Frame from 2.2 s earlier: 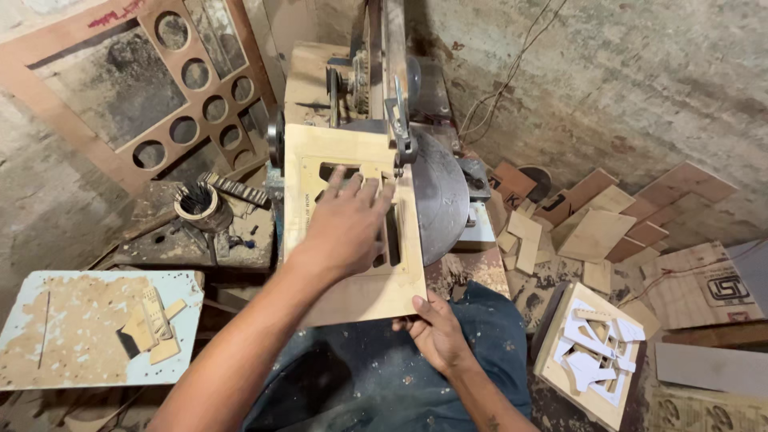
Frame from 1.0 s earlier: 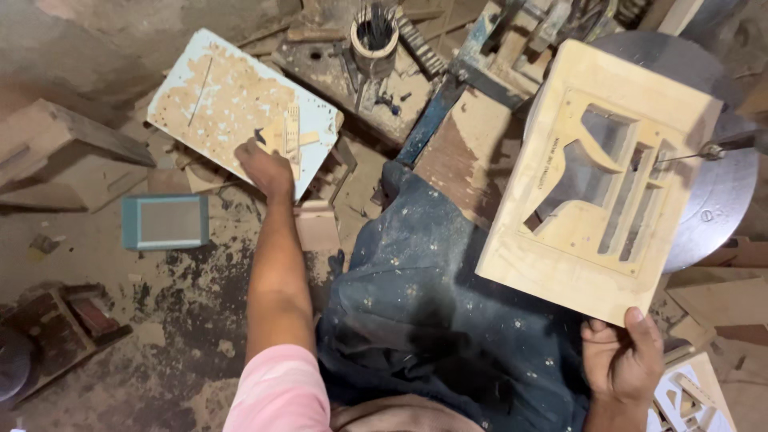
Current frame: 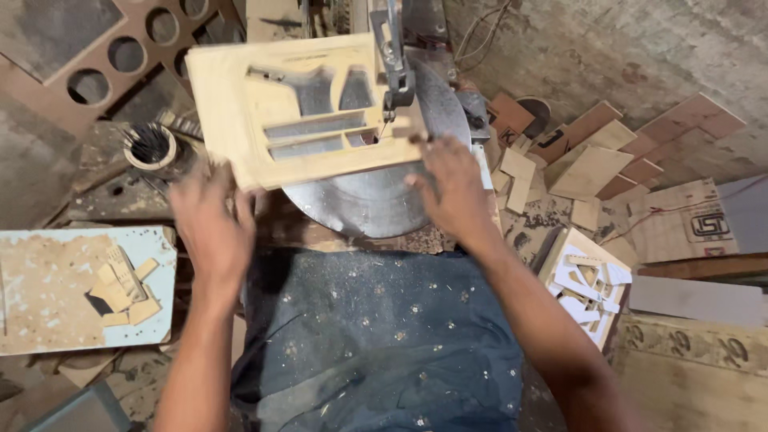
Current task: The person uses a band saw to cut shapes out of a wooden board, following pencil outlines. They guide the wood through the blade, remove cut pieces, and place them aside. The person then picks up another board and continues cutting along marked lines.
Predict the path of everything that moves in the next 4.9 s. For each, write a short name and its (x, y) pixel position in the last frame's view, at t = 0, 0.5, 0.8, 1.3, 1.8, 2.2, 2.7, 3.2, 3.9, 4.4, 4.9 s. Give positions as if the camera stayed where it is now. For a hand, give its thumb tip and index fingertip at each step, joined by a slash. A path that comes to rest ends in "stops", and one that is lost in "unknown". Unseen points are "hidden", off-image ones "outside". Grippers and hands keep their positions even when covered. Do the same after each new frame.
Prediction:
plywood board with cut-out shapes: (310, 110) (373, 92) (376, 90) (387, 81) (385, 82) (390, 84) (399, 82) (402, 81) (418, 94) stops
left hand: (247, 188)/(224, 155) (386, 203)/(382, 166) (388, 194)/(342, 144) (391, 192)/(349, 135) (400, 189)/(356, 136) (399, 189)/(355, 132) (391, 188)/(354, 128) (390, 187)/(354, 125) (376, 187)/(358, 123) (378, 185)/(359, 120) (380, 182)/(359, 120)
right hand: (404, 172)/(420, 135) (484, 176)/(492, 168) (462, 190)/(467, 162) (431, 140)/(441, 105) (416, 147)/(422, 105) (415, 150)/(418, 119) (412, 152)/(414, 117) (407, 165)/(421, 134) (394, 190)/(424, 147) stops

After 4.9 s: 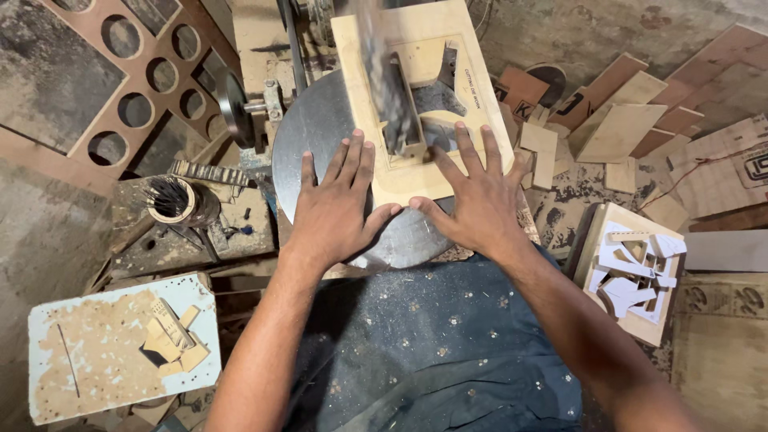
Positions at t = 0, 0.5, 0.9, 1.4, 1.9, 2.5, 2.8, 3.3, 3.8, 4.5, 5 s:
plywood board with cut-out shapes: (420, 102) (422, 97) (425, 97) (421, 97) (439, 109) (463, 144) (468, 183) (464, 200) (461, 198) (461, 198) (464, 187)
left hand: (398, 204)/(365, 143) (397, 199)/(364, 140) (387, 214)/(384, 188) (390, 209)/(384, 185) (393, 207)/(376, 184) (391, 197)/(360, 168) (378, 187)/(360, 152) (367, 183)/(360, 145) (366, 179)/(360, 142) (369, 179)/(361, 141) (378, 195)/(358, 153)
right hand: (414, 203)/(437, 153) (414, 198)/(435, 145) (414, 198)/(434, 143) (425, 120)/(420, 77) (437, 136)/(427, 101) (451, 183)/(452, 126) (499, 168)/(523, 117) (516, 200)/(544, 148) (513, 194)/(542, 145) (513, 196)/(542, 146) (501, 172)/(532, 116)

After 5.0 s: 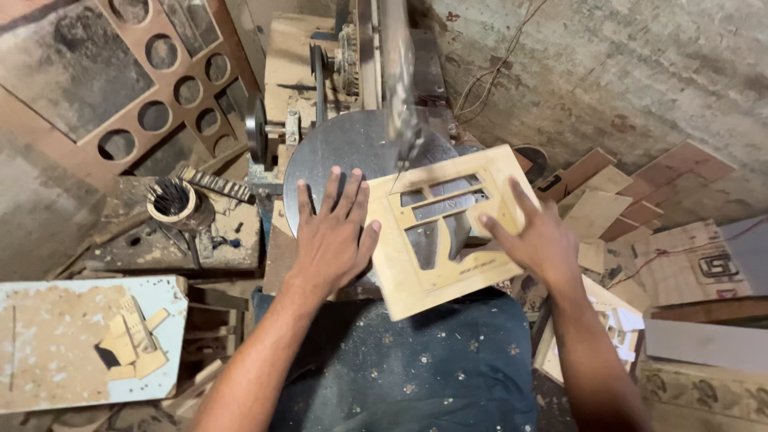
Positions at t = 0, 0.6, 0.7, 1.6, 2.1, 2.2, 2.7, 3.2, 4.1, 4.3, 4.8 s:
plywood board with cut-out shapes: (450, 228) (431, 159) (427, 158) (399, 150) (395, 158) (399, 160) (427, 193) (436, 208) (436, 212) (434, 209) (427, 201)
left hand: (373, 221)/(361, 182) (396, 256)/(376, 215) (399, 259)/(376, 218) (445, 276)/(396, 234) (441, 289)/(393, 241) (439, 289)/(390, 240) (370, 271)/(353, 241) (407, 200)/(392, 184) (400, 197)/(394, 189) (394, 192)/(391, 190) (361, 223)/(343, 205)
right hand: (484, 221)/(514, 178) (407, 120)/(414, 86) (407, 124)/(406, 88) (500, 150)/(496, 149) (476, 177)/(478, 173) (501, 167)/(488, 165) (498, 201)/(488, 195) (394, 71)/(379, 83) (399, 108)/(444, 69) (465, 113)/(440, 107) (452, 272)/(464, 255)

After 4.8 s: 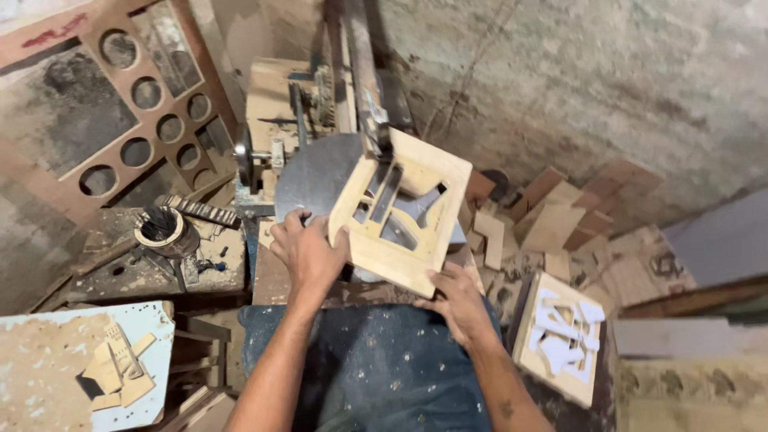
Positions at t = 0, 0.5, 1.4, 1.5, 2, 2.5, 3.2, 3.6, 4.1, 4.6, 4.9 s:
plywood board with cut-out shapes: (402, 210) (403, 209) (314, 360) (313, 366) (307, 377) (290, 375) (284, 376) (290, 382) (288, 384) (274, 381) (270, 370)
printed and plain plywood strips: (122, 352) (122, 352) (122, 352) (122, 352) (73, 345) (209, 343) (245, 346) stops
Y-shaped plywood cut-out: (110, 366) (110, 366) (110, 366) (110, 366) (110, 366) (110, 366) (110, 366) (120, 357) (117, 358) (216, 404) (278, 401)
small tapered plywood cut-out: (136, 390) (136, 390) (136, 390) (136, 390) (136, 390) (136, 390) (136, 390) (163, 406) (203, 429) outside outside
left hand: (343, 233)/(327, 219) (346, 249)/(329, 238) (185, 417)/(181, 414) (162, 366)/(102, 378) (104, 340)/(47, 353) (232, 353)/(199, 323) (137, 383)/(88, 382) (163, 370)/(124, 343) (154, 374)/(126, 341) outside/(220, 401) outside/(286, 399)
right hand: (428, 272)/(438, 257) (470, 266)/(455, 248) (355, 370)/(360, 361) (359, 373)/(361, 362) (357, 381)/(358, 368) (340, 380)/(347, 365) (352, 360)/(353, 365) (356, 367)/(361, 370) (350, 369)/(350, 370) (362, 357)/(359, 376) (357, 352)/(350, 365)

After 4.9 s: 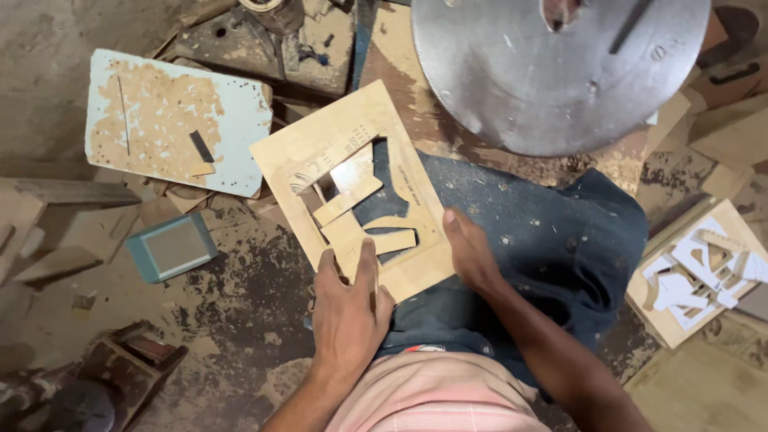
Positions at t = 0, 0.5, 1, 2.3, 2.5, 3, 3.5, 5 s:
plywood board with cut-out shapes: (356, 196) (358, 195) (359, 201) (349, 196) (350, 192) (367, 227) (517, 247) (709, 274)
Y-shaped plywood cut-out: (360, 242) (379, 244) stops
small tapered plywood cut-out: (339, 272) (361, 283) (411, 199) stops
tiny flat plywood cut-out: hidden hidden hidden (367, 273) (394, 286) (394, 328) stops
left hand: (380, 290)/(367, 238) (378, 298)/(367, 255) (401, 203)/(385, 166) (360, 292)/(352, 286) (411, 292)/(405, 269) (209, 275)/(197, 252) (408, 280)/(413, 249) (403, 245)/(395, 211)
right hand: (450, 213)/(436, 219) (441, 210)/(433, 220) (451, 211)/(435, 217) (453, 222)/(441, 240) (452, 222)/(433, 227) (477, 249)/(460, 266) (621, 312)/(584, 324) (719, 328)/(681, 324)

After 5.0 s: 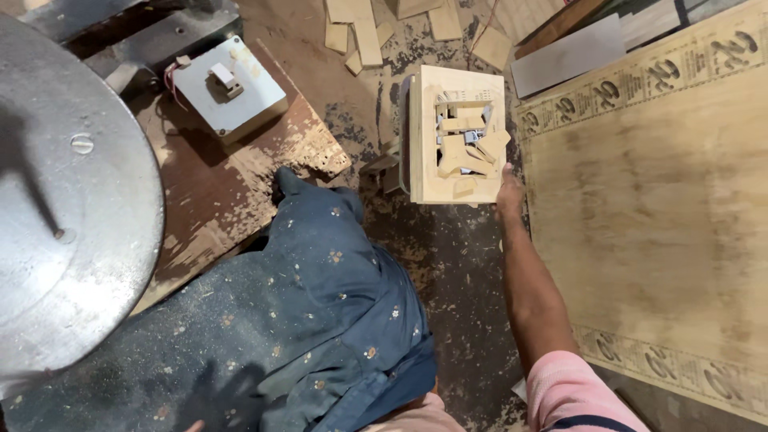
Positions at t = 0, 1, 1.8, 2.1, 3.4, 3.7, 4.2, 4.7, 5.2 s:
plywood board with cut-out shapes: (462, 134) (432, 161) stops
plain rectangular plywood board: hidden (143, 417) (144, 409) outside outside outside outside outside outside
short dark metal scraper blade: outside outside outside outside outside outside outside (181, 309) (124, 372)
left hand: (226, 381)/(195, 355) (146, 429)/(161, 427) (163, 399)/(165, 395) outside outside outside outside outside outside
right hand: (508, 156)/(491, 173) (417, 144)/(402, 151) (428, 137)/(424, 148) (422, 141)/(418, 154) (253, 281)/(247, 264) (276, 262)/(270, 248) outside (214, 303)/(207, 293) (180, 391)/(165, 392)

